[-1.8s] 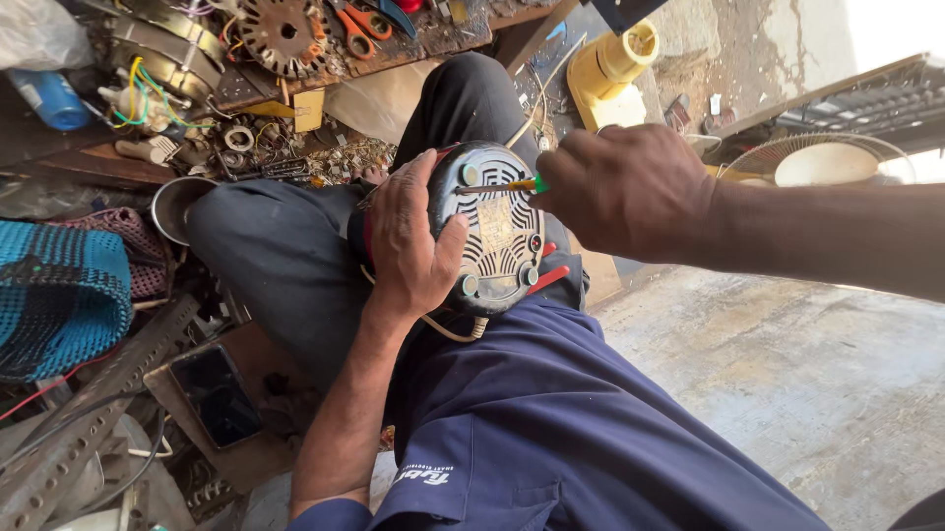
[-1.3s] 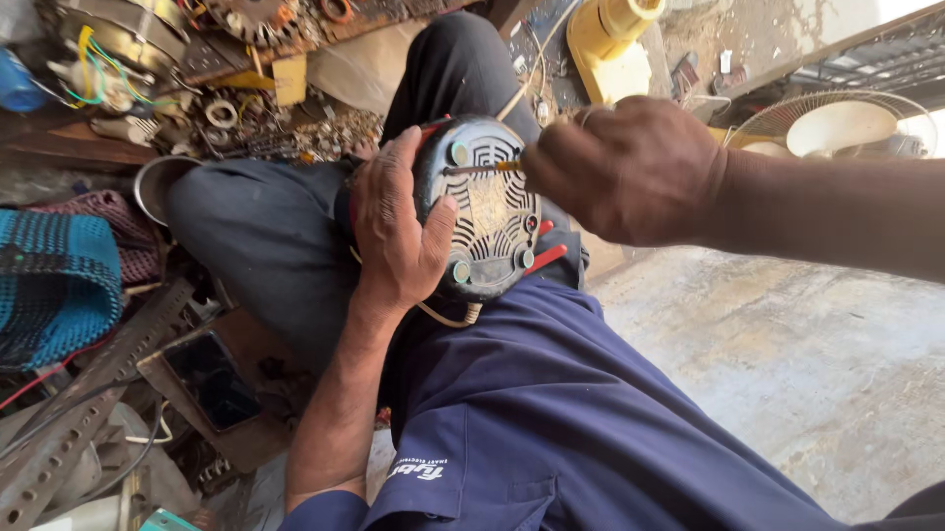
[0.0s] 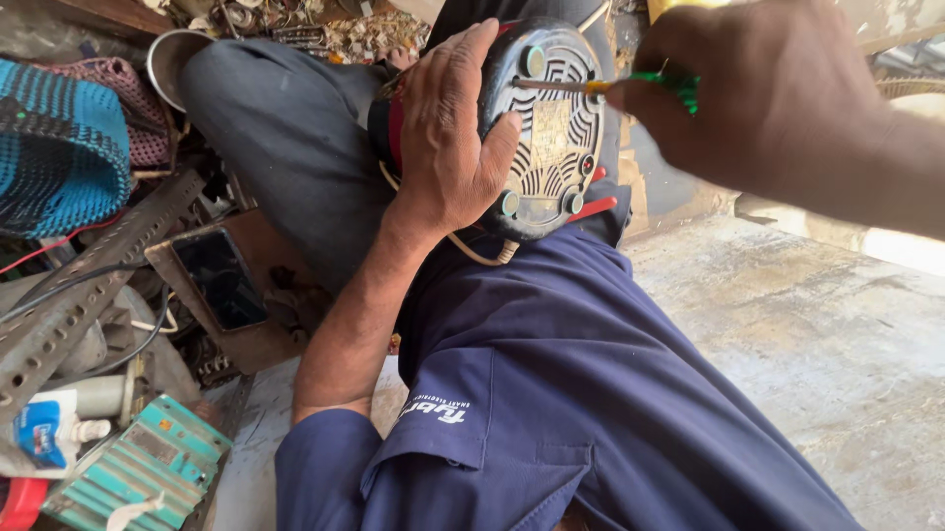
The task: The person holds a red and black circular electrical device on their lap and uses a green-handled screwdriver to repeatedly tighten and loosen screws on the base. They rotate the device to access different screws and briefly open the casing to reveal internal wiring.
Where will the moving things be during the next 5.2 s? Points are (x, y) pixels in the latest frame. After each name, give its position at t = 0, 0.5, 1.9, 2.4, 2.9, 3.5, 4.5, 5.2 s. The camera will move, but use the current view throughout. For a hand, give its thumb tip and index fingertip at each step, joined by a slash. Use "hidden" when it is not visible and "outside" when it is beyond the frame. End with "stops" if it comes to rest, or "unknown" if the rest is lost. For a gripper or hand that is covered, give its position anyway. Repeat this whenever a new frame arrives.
red and black mixer grinder base: (514, 130) (503, 130) (463, 132) (452, 134) (514, 152) (538, 135) (572, 131) (575, 136)
green-handled screwdriver: (608, 86) (631, 28) (571, 125) (569, 84) (590, 59) (626, 73) (637, 91) (666, 160)
left hand: (509, 113)/(485, 27) (477, 124)/(449, 29) (393, 52)/(416, 31) unknown
right hand: (622, 109)/(665, 91) (605, 72)/(619, 16) (546, 161)/(557, 110) (550, 104)/(546, 87) (564, 81)/(574, 64) (599, 98)/(589, 79) (625, 103)/(615, 100) (700, 198)/(719, 148)

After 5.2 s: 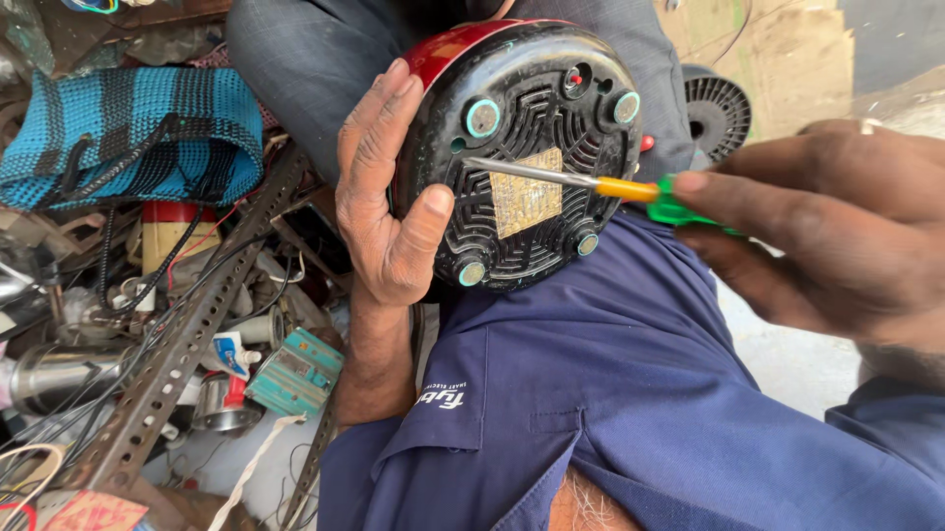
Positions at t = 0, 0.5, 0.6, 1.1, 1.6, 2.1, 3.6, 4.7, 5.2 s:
red and black mixer grinder base: (517, 155) (512, 165) (506, 166) (487, 174) (472, 180) (445, 190) (426, 202) (437, 199) (422, 208)
green-handled screwdriver: (628, 189) (569, 212) (559, 216) (505, 202) (542, 175) (574, 148) (499, 156) (514, 164) (472, 176)
left hand: (442, 197)/(410, 99) (449, 196)/(402, 102) (447, 199)/(388, 97) (451, 194)/(386, 96) (452, 187)/(398, 94) (451, 188)/(380, 100) (416, 189)/(347, 115) (431, 185)/(361, 119) (415, 183)/(326, 117)
right hand: (691, 233)/(693, 182) (632, 257)/(596, 239) (616, 268)/(594, 242) (576, 254)/(518, 222) (567, 218)/(578, 153) (590, 188)/(646, 125) (504, 185)/(578, 144) (550, 203)/(559, 166) (538, 211)/(492, 159)

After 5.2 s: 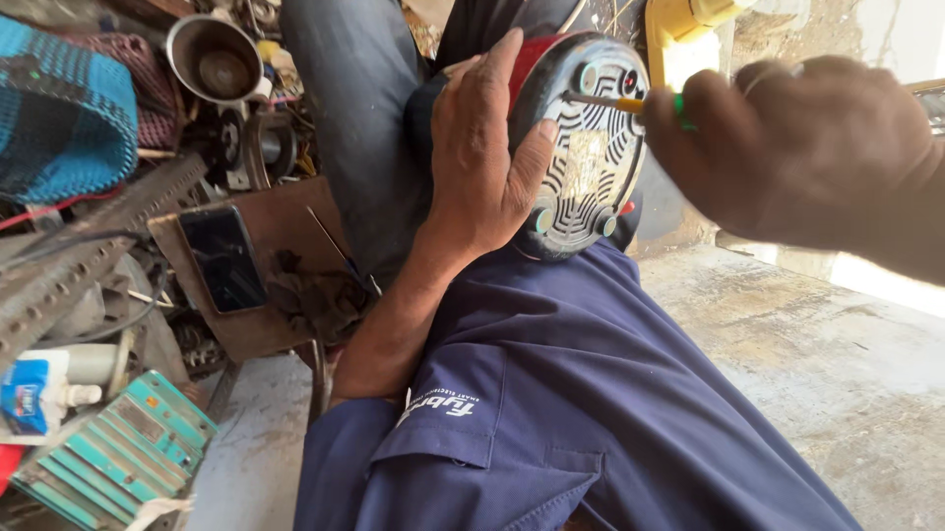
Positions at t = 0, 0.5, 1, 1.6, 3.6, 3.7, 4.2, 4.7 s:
red and black mixer grinder base: (546, 145) (546, 145) (571, 135) (550, 132) (459, 137) (458, 136) (482, 104) (481, 99)
green-handled screwdriver: (635, 105) (650, 92) (718, 135) (669, 121) (601, 149) (613, 143) (623, 123) (445, 5)
left hand: (545, 123)/(509, 40) (545, 118)/(508, 34) (550, 125)/(545, 47) (492, 106)/(458, 26) (588, 199)/(596, 165) (604, 188)/(609, 160) (617, 170)/(625, 142) (432, 50)/(421, 20)
right hand: (692, 127)/(671, 85) (623, 108)/(657, 84) (695, 155)/(703, 120) (664, 134)/(650, 122) (553, 121)/(554, 123) (555, 120)/(553, 122) (552, 102)/(556, 66) (561, 121)/(583, 67)

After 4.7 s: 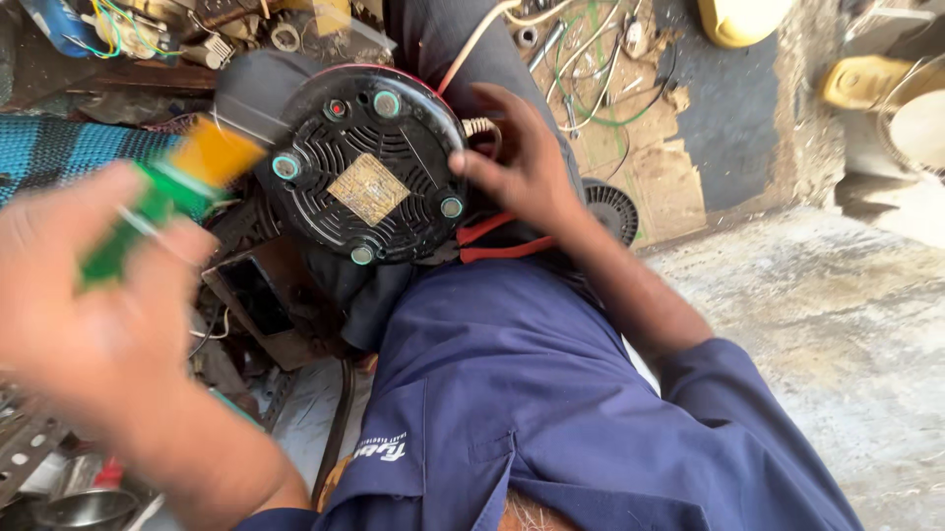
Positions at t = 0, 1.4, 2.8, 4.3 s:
red and black mixer grinder base: (369, 165) (516, 97) (491, 79) (486, 146)
green-handled screwdriver: (207, 162) (514, 196) (459, 240) (331, 267)
left hand: (198, 208)/(187, 183) (512, 214)/(475, 199) (496, 188)/(445, 186) (397, 211)/(381, 214)
right hand: (457, 165)/(479, 100) (739, 2)/outside (636, 121)/(560, 77) (501, 188)/(510, 49)

